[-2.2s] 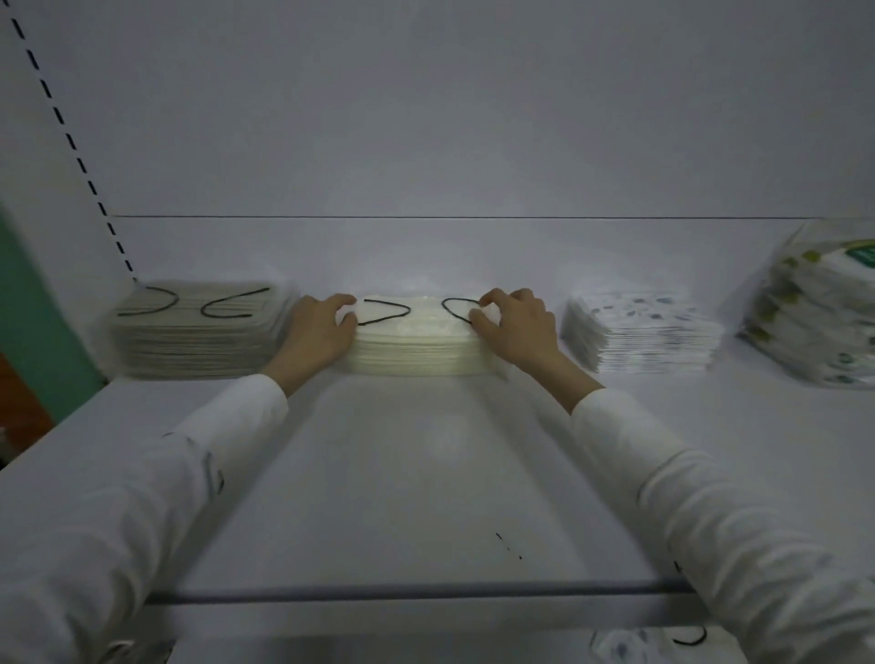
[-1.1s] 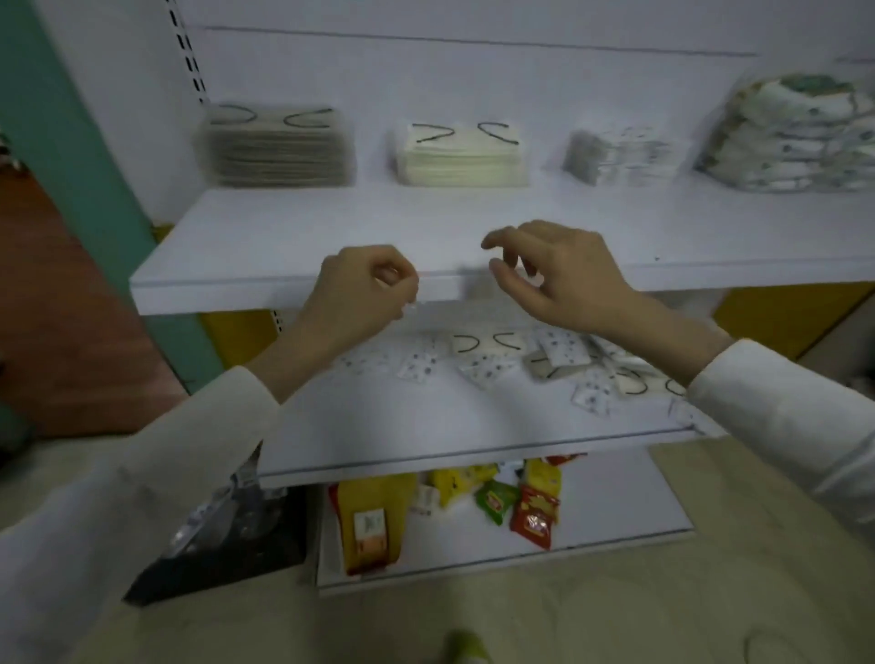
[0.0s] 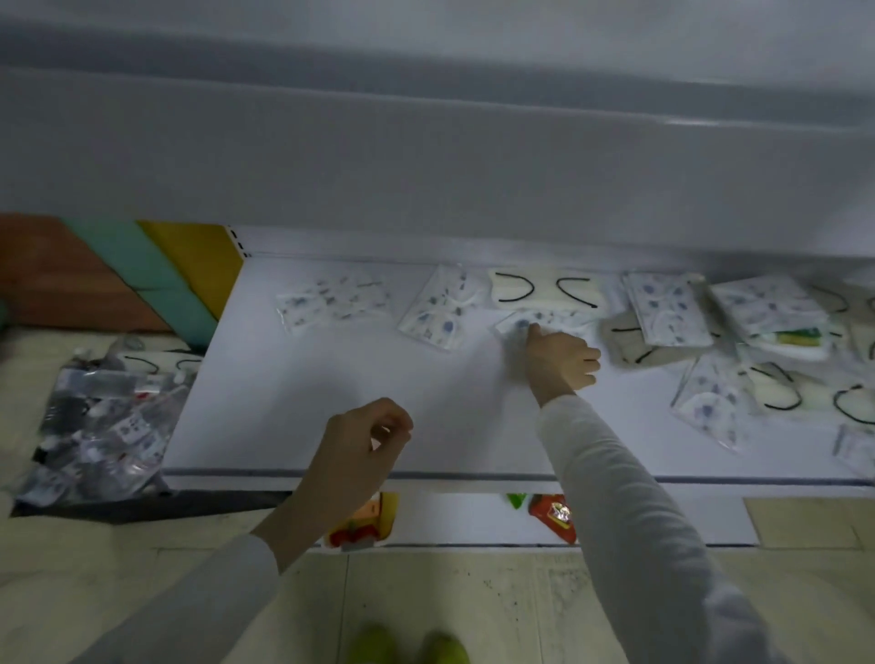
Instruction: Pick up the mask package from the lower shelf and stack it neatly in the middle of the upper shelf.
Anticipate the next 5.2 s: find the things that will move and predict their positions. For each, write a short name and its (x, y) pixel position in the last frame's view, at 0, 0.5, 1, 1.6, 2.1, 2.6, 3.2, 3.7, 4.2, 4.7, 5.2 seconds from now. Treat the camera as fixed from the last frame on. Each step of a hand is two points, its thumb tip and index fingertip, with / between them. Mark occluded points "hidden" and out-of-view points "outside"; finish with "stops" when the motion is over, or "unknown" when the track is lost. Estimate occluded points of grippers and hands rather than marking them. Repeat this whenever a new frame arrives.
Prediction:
blue-patterned mask packet: (536, 326) (538, 349) (469, 431) (292, 397) (288, 402) (285, 405) (132, 400) (193, 402) (202, 402) hidden hidden
blue-patterned mask packet: (442, 307) (442, 307) (442, 307) (443, 301) (411, 316) (333, 408) (186, 410) (230, 410) (263, 396) hidden outside
blue-patterned mask packet: (332, 303) (332, 303) (332, 303) (332, 303) (332, 303) (332, 303) (320, 298) (336, 303) (284, 387) hidden hidden
left hand: (401, 428)/(415, 431) (435, 440)/(447, 441) (429, 409)/(407, 355) (268, 400)/(273, 380) (270, 397)/(268, 380) (289, 398)/(290, 378) (130, 417)/(145, 390) (186, 414)/(167, 386) (255, 420)/(234, 370) unknown
right hand: (534, 320)/(570, 349) (531, 358)/(567, 364) (501, 471)/(480, 442) (442, 319)/(481, 333) (434, 338)/(441, 322) (361, 388)/(348, 378) (355, 298)/(400, 292) (386, 312)/(387, 306) (356, 383)/(391, 350) unknown

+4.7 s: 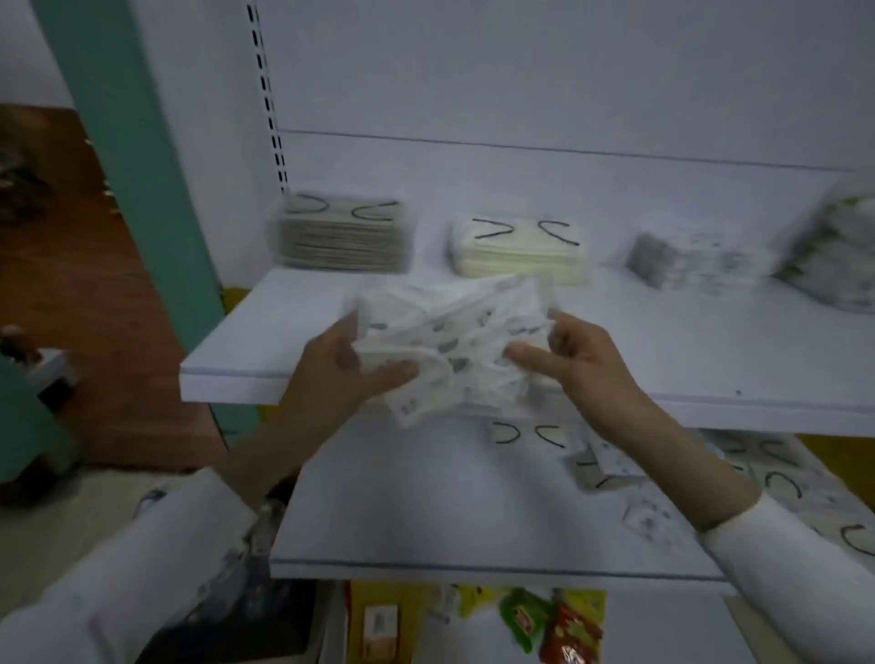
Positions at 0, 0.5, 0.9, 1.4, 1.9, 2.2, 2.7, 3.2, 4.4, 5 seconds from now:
blue-patterned mask packet: (448, 345) (455, 296) (458, 298) (570, 297) outside (838, 282) (713, 226) hidden hidden hidden
blue-patterned mask packet: (448, 345) (455, 297) (458, 300) (567, 299) (863, 320) (820, 283) (698, 226) hidden hidden hidden
blue-patterned mask packet: (448, 345) (456, 294) (459, 295) (578, 293) outside outside (734, 214) (721, 228) outside hidden
left hand: (420, 369)/(403, 335) (431, 278)/(411, 249) (416, 295)/(402, 254) (500, 283)/(502, 289) (775, 301)/(771, 305) (754, 275)/(750, 282) (668, 219)/(666, 208) (670, 211)/(665, 215) outside (656, 555)/(661, 554)
right hand: (498, 346)/(533, 369) (499, 297)/(507, 276) (498, 311)/(510, 286) (636, 312)/(636, 311) outside outside (768, 217)/(763, 203) (745, 223)/(743, 216) outside (724, 524)/(707, 522)

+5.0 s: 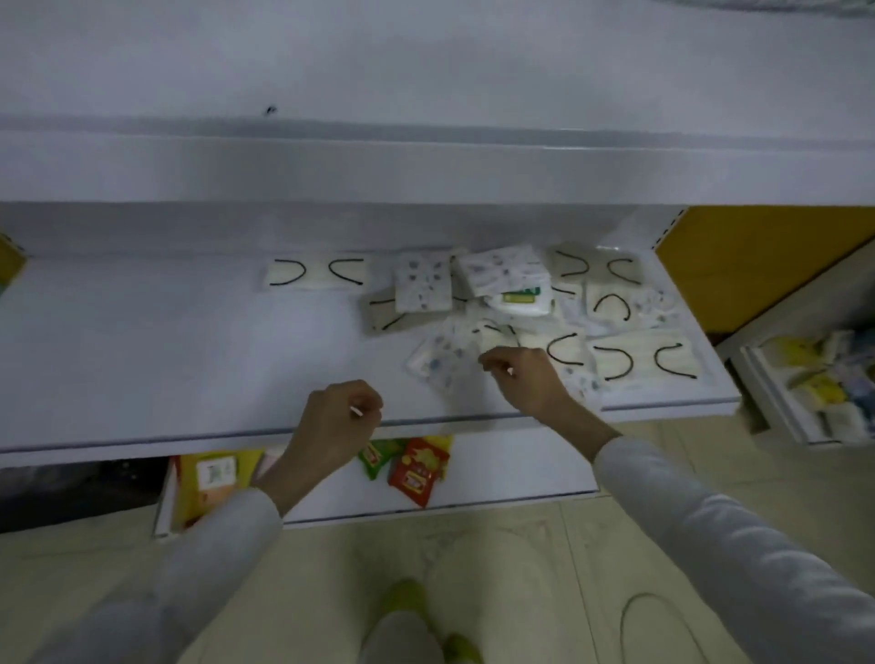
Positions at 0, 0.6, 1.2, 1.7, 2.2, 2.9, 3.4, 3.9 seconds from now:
blue-patterned mask packet: (424, 281) (424, 281) (412, 288) (397, 303) (424, 340) (398, 364) (400, 368) (413, 397)
blue-patterned mask packet: (502, 268) (502, 268) (502, 268) (502, 268) (502, 268) (527, 275) (446, 347) (418, 397)
left hand: (372, 410)/(381, 409) (344, 400)/(354, 397) (367, 379)/(379, 377) (346, 361)/(354, 361) (413, 353)/(411, 334) (383, 378)/(384, 358) (393, 354)/(402, 344) (414, 392)/(410, 375)
right hand: (494, 363)/(480, 362) (444, 301)/(452, 298) (429, 293)/(434, 302) (421, 311)/(408, 306) (487, 309)/(482, 320) (562, 268)/(568, 265) (460, 308)/(461, 293) (463, 352)/(475, 350)

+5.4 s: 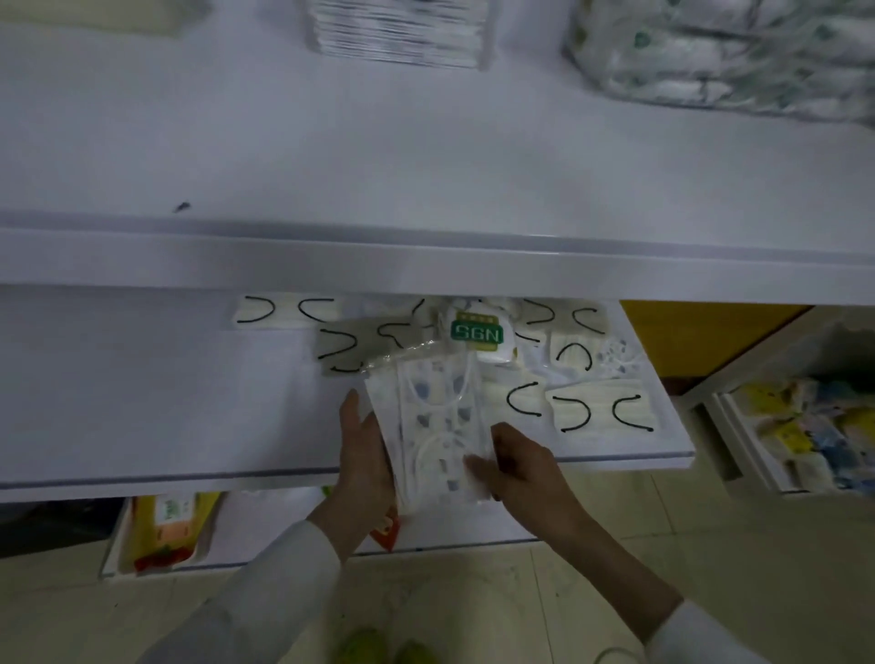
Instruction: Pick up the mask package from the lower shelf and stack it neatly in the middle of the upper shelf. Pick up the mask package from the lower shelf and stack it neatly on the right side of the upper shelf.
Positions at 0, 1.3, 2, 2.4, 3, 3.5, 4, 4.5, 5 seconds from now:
blue-patterned mask packet: (417, 427) (431, 80) outside outside hidden hidden hidden hidden hidden
blue-patterned mask packet: (431, 427) (429, 93) outside outside hidden hidden hidden hidden hidden
blue-patterned mask packet: (443, 427) (434, 59) outside outside outside outside stops
left hand: (368, 384)/(408, 389) (341, 119)/outside outside outside outside outside (607, 88)/(650, 81) (445, 457)/(458, 460) (373, 424)/(382, 417)
right hand: (468, 454)/(478, 459) (500, 117)/(511, 40) outside outside outside outside (834, 63)/(746, 56) (615, 469)/(598, 463) (477, 359)/(478, 373)

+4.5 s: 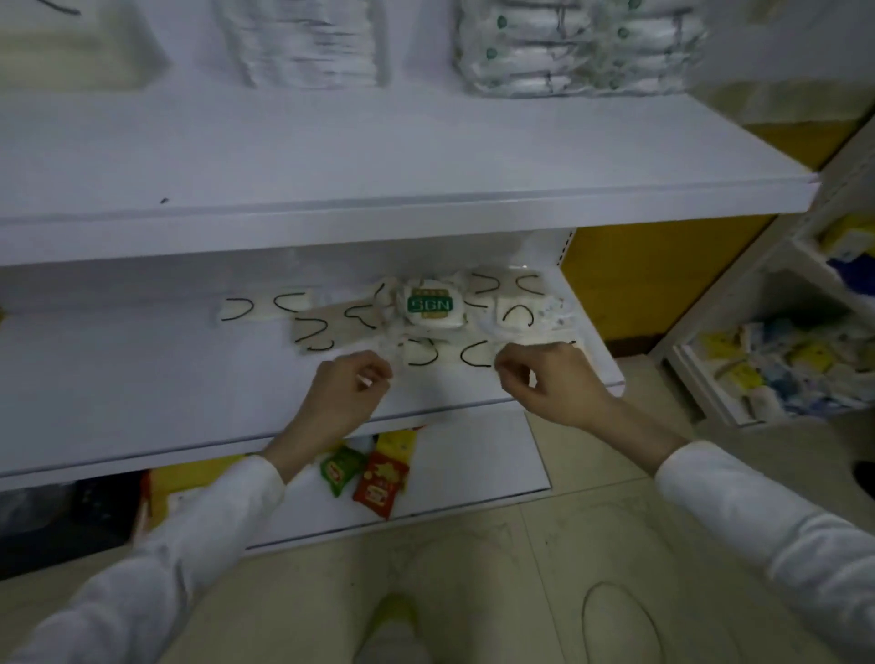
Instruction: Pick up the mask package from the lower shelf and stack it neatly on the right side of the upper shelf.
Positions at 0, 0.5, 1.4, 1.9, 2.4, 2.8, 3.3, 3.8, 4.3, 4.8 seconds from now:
N95 mask package: (429, 304) (426, 300) (461, 349) (527, 348) (720, 46) outside outside outside outside outside
left hand: (385, 380)/(393, 378) (342, 382)/(349, 377) (438, 344)/(438, 312) (489, 338)/(494, 308) (665, 43)/(669, 18) outside outside outside outside outside
right hand: (503, 366)/(499, 369) (429, 325)/(431, 337) (478, 296)/(466, 295) (606, 303)/(548, 300) (772, 60)/(736, 72) outside outside outside outside outside

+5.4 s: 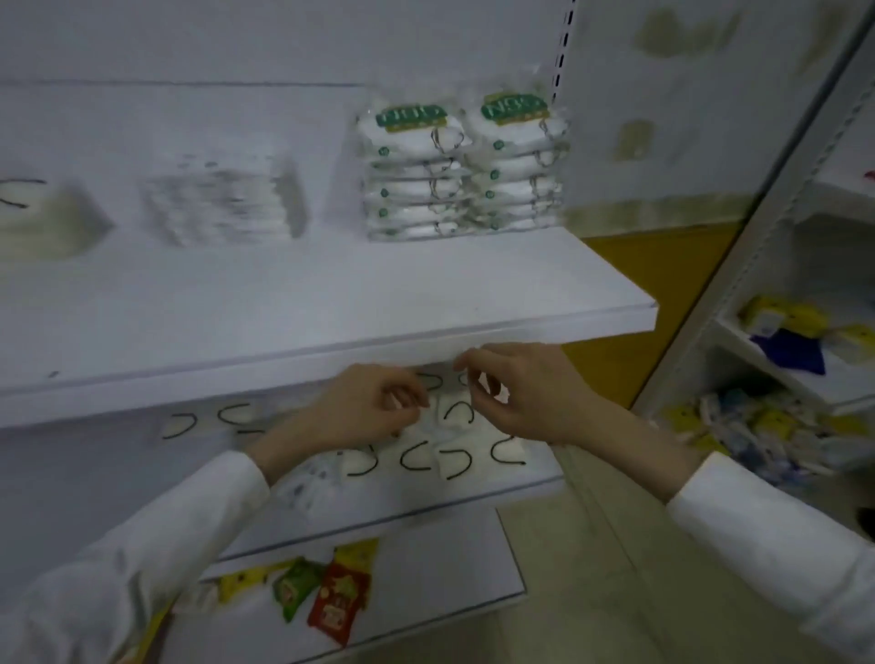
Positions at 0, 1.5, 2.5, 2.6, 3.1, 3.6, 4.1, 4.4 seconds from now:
cream mask packet with black loops: (481, 456) (461, 508) (334, 556) (336, 556) (358, 497) (361, 508) (365, 518) (370, 511)
cream mask packet with black loops: (387, 457) (387, 457) (399, 455) (412, 440) (451, 435) (402, 489) (414, 488) (379, 504)
left hand: (418, 409)/(430, 404) (451, 497)/(433, 463) (330, 562)/(330, 549) (332, 561)/(332, 548) (349, 499)/(349, 480) unknown
right hand: (470, 380)/(457, 370) (489, 475)/(475, 464) (423, 449)/(427, 439) (430, 442)/(438, 427) (477, 432)/(472, 410) (429, 459)/(418, 445) (414, 452)/(389, 423) (373, 461)/(358, 426)

